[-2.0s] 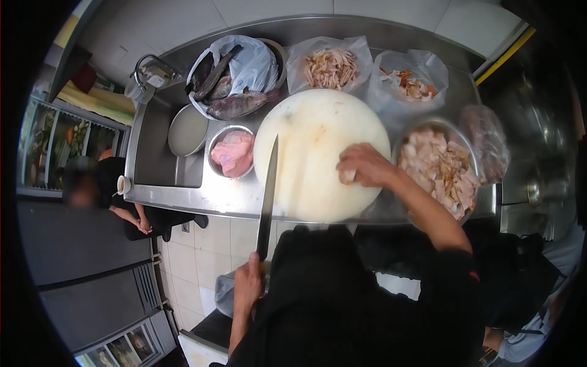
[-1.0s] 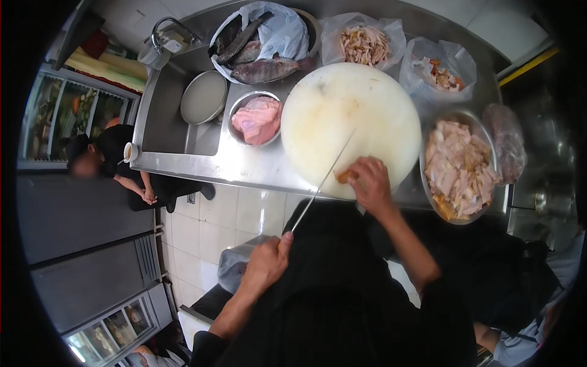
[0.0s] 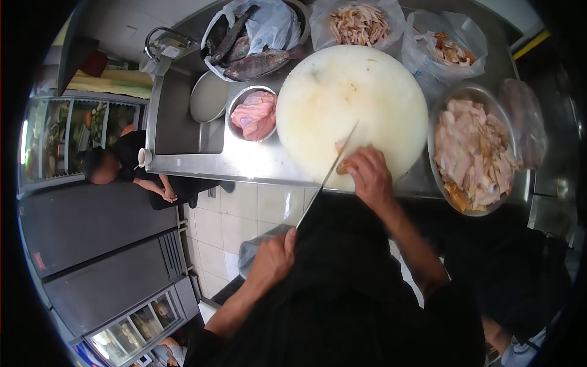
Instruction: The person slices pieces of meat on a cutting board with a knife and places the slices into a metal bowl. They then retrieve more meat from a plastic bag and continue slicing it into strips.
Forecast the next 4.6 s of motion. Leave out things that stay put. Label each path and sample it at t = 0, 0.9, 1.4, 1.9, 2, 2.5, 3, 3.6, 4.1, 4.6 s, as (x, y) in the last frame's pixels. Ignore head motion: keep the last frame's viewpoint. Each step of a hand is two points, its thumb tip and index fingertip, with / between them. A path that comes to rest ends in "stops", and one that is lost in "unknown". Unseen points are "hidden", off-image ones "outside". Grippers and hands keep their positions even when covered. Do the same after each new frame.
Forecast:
large knife with yellow handle: (316, 195) (318, 190) (318, 206) (329, 193) (327, 198) (328, 184) (323, 208) (332, 199) (331, 186) (293, 184)
small piece of cooked meat: (347, 164) (349, 164) (347, 164) (351, 163) (350, 163) (354, 160) (352, 155) (349, 149) (345, 147) (343, 153)
left hand: (292, 231)/(285, 248) (297, 227)/(289, 245) (292, 242)/(285, 257) (303, 225)/(294, 246) (302, 232)/(294, 250) (308, 212)/(297, 233) (299, 243)/(289, 262) (307, 232)/(298, 251) (307, 210)/(298, 234) (273, 213)/(274, 236)
right hand: (351, 168)/(351, 159) (354, 166)/(356, 156) (356, 166)/(356, 156) (356, 165)/(358, 156) (356, 166)/(358, 157) (361, 162)/(362, 156) (365, 161)/(364, 156) (368, 162)/(366, 158) (362, 156)/(368, 157) (344, 139)/(345, 136)

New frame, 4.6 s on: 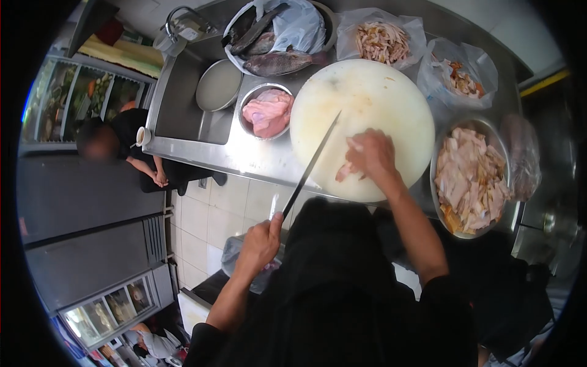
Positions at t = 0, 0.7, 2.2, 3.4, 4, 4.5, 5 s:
large knife with yellow handle: (300, 186) (293, 184) (306, 193) (307, 184) (308, 180) (303, 194) (304, 209)
small piece of cooked meat: (351, 163) (339, 164) (348, 167) (346, 168) (348, 171) (340, 165) (340, 163)
left hand: (278, 212)/(273, 235) (272, 212)/(271, 235) (282, 219)/(272, 241) (284, 213)/(275, 232) (286, 206)/(276, 228) (280, 222)/(272, 242) (285, 243)/(274, 253)
right hand: (354, 151)/(356, 148) (333, 149)/(329, 143) (366, 160)/(356, 153) (346, 157)/(343, 153) (357, 159)/(352, 153) (349, 168)/(342, 171) (347, 167)/(344, 167)

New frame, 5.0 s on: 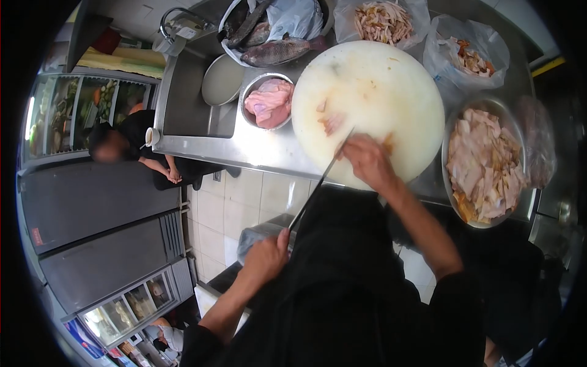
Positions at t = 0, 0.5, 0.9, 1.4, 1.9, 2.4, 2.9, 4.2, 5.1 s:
large knife with yellow handle: (309, 199) (317, 199) (306, 184) (304, 194) (306, 182) (317, 171) (314, 182) (323, 177) (283, 157)
small piece of cooked meat: (342, 150) (335, 131) stops
left hand: (290, 235)/(281, 245) (288, 226)/(282, 247) (280, 216)/(275, 235) (276, 223)/(266, 241) (277, 208)/(267, 227) (288, 200)/(279, 221) (284, 211)/(278, 231) (296, 206)/(287, 228) (267, 194)/(260, 214)
right hand: (352, 154)/(348, 155) (385, 154)/(379, 144) (354, 146)/(351, 136) (358, 146)/(355, 146) (358, 147)/(356, 147) (381, 134)/(377, 128) (384, 150)/(378, 141) (387, 145)/(383, 136) (366, 148)/(371, 132)

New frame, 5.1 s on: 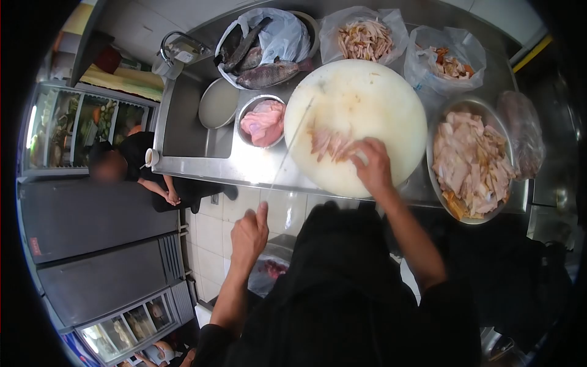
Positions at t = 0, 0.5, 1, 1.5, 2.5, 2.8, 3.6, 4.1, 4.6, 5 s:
large knife with yellow handle: (278, 171) (303, 189) (304, 196) (328, 114) (334, 115) (352, 128) (318, 166) (337, 161) (334, 166) (312, 176)
small piece of cooked meat: (332, 145) (343, 147) (328, 135) (355, 42) hidden hidden hidden hidden hidden hidden
square slab of cooked meat with brown skin: hidden hidden hidden hidden hidden hidden hidden (469, 176) (453, 135) (388, 123)
left hand: (264, 204)/(258, 225) (279, 210)/(280, 241) (283, 203)/(281, 232) (312, 118)/(312, 153) (307, 128)/(313, 163) (326, 136)/(322, 176) (289, 181)/(294, 217) (309, 179)/(312, 215) (313, 183)/(314, 219) (295, 196)/(299, 229)
right hand: (355, 159)/(357, 143) (359, 146)/(360, 128) (333, 137)/(337, 124) (353, 56)/(354, 45) (360, 30)/(360, 29) (431, 119)/(434, 108) (451, 174)/(469, 159) (470, 168)/(473, 166) (455, 139)/(452, 137) (399, 133)/(394, 127)

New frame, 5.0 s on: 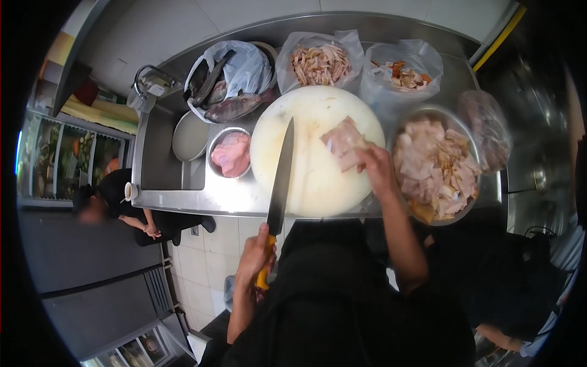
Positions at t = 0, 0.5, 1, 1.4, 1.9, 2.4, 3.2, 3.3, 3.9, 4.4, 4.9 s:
large knife with yellow handle: (278, 202) (268, 213) (270, 217) (273, 212) (285, 221) (291, 208) (289, 213) (292, 221) (288, 230) (289, 229) (303, 210)
square slab of cooked meat with brown skin: (344, 144) (316, 165) (326, 177) (321, 180) (315, 187) (316, 188) stops
left hand: (264, 221)/(272, 252) (255, 235)/(263, 262) (256, 240)/(262, 265) (259, 238)/(260, 261) (266, 248)/(261, 268) (273, 233)/(266, 250) (271, 237)/(263, 258) (271, 248)/(264, 264) (268, 258)/(260, 274) (271, 255)/(263, 273) (292, 240)/(278, 254)
right hand: (355, 152)/(350, 147) (341, 169)/(330, 147) (327, 175)/(337, 156) (327, 194)/(318, 166) (315, 192)/(319, 174) (316, 190)/(319, 174) (321, 192)/(324, 178) (320, 191)/(325, 176) (321, 189)/(325, 174) (324, 186)/(326, 176) (325, 187)/(325, 181)

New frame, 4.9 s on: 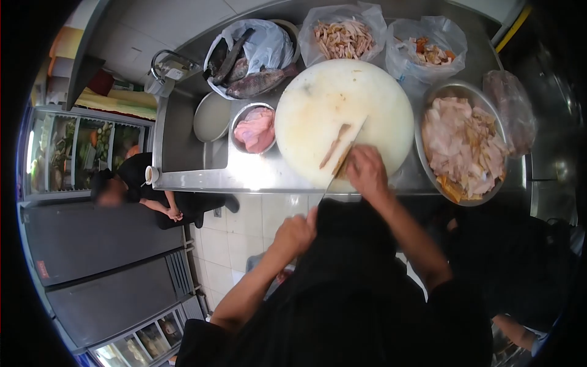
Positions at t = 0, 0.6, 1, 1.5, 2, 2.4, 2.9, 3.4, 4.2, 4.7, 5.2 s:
large knife with yellow handle: (330, 184) (333, 179) (325, 196) (334, 185) (334, 186) (336, 179) (318, 170) (325, 188) (327, 175) stops
square slab of cooked meat with brown skin: (348, 164) (353, 167) (355, 167) (358, 164) (360, 160) (360, 160) (357, 156) (354, 161) (360, 163) stops
left hand: (318, 216)/(304, 231) (311, 205)/(302, 229) (306, 222)/(296, 245) (317, 212)/(305, 233) (316, 213)/(306, 235) (318, 200)/(312, 225) (301, 199)/(299, 228) (302, 214)/(293, 234) (301, 214)/(295, 234) (299, 220)/(293, 236) (299, 222)/(295, 239)
right hand: (353, 160)/(353, 153) (354, 178)/(357, 157) (355, 178)/(355, 155) (362, 158)/(365, 140) (321, 131)/(319, 105) (319, 122)/(318, 97) (362, 169)/(361, 151) (357, 176)/(360, 162) (367, 178)/(368, 168) stops

